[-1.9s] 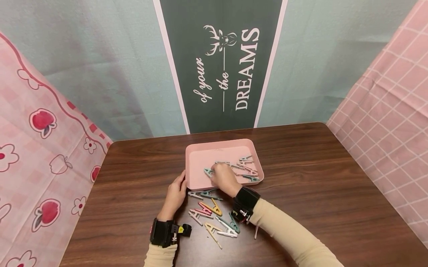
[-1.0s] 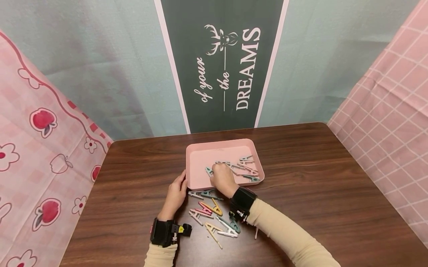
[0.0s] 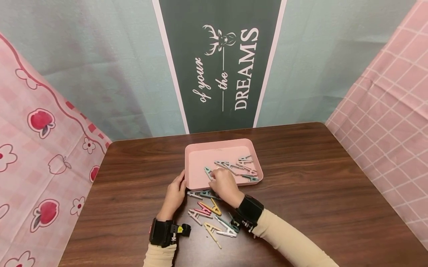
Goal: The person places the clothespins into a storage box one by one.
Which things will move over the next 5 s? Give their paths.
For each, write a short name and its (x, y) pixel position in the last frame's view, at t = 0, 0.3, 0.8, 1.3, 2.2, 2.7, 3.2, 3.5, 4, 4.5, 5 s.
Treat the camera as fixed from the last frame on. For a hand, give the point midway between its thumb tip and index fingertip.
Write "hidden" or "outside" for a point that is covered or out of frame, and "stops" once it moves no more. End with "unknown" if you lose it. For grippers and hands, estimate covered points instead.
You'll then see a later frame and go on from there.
pale blue clothespin: (195, 195) (195, 195) (195, 195) (195, 195) (190, 198) (189, 201) (189, 202) (188, 202) (189, 200) (196, 193) (200, 186)
right hand: (214, 181) (213, 186) (205, 199) (198, 205) (197, 204) (199, 205) (198, 203) (198, 203) (198, 203) (203, 196) (204, 189)

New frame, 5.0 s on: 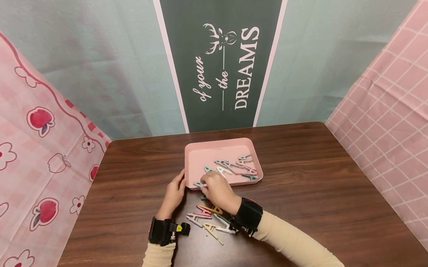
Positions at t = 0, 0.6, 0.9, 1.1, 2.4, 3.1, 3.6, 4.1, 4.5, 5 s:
right hand: (204, 188) (205, 179) (204, 180) (203, 182) (202, 180) (205, 183) (204, 195) (211, 199) (214, 199) (221, 200)

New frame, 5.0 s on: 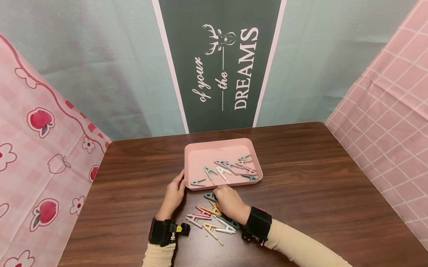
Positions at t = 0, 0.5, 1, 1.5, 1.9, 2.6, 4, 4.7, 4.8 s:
dark teal clothespin: (210, 197) (211, 197) (210, 197) (209, 196) (206, 192) (201, 176) stops
right hand: (221, 200) (221, 200) (220, 200) (217, 200) (213, 195) (207, 179) (207, 170) (207, 174) (207, 174)

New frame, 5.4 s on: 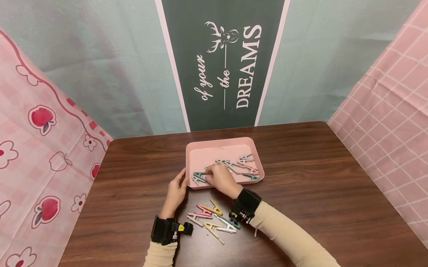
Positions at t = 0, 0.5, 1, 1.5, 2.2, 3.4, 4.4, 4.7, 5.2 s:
golden yellow clothespin: (215, 208) (215, 208) (215, 208) (212, 207) (213, 206) (222, 189) (228, 176) stops
right hand: (209, 177) (209, 189) (212, 199) (214, 208) (216, 208) (224, 190) (233, 178) stops

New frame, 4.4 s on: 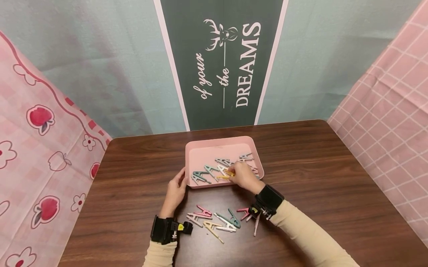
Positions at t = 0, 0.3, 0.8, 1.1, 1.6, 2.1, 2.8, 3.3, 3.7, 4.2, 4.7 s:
golden yellow clothespin: (227, 175) (226, 175) (225, 175) (228, 174) (237, 172) (234, 177) (229, 176) (230, 176) stops
right hand: (233, 177) (232, 176) (231, 176) (234, 175) (243, 173) (241, 175) (236, 176) (238, 176) (242, 178) (250, 189) (250, 206)

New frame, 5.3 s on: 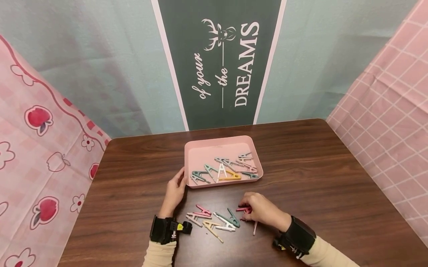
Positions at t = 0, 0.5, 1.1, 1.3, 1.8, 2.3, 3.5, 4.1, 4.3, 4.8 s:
red clothespin: (245, 211) (244, 210) (244, 207) (242, 204) (240, 196) (237, 188) (235, 174) (233, 161) (232, 156) (230, 151)
right hand: (245, 215) (244, 216) (244, 212) (243, 209) (240, 200) (237, 194) (234, 178) (234, 166) (234, 162) (234, 153)

